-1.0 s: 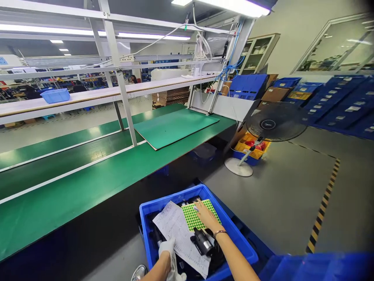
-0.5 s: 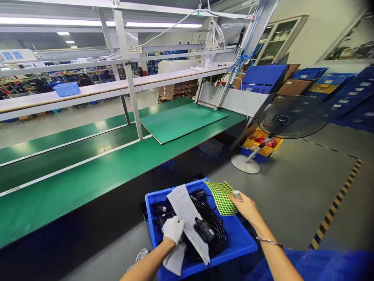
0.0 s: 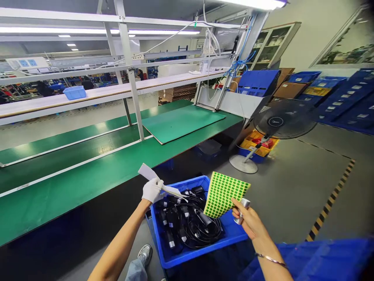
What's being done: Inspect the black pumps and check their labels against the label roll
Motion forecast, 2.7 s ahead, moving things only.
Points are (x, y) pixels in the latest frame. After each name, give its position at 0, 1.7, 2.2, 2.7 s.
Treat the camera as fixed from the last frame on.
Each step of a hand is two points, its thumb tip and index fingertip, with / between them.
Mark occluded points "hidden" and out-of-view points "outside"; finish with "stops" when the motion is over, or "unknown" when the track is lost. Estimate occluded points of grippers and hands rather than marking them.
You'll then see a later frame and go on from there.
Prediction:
white paper forms: (162, 184) (135, 223) (139, 224) (146, 224)
green dot sticker sheet: (225, 195) hidden hidden (149, 239)
white label roll: (242, 212) hidden hidden (179, 247)
left hand: (165, 183)/(163, 185) (110, 220)/(120, 216) (118, 220)/(134, 207) (134, 220)/(141, 216)

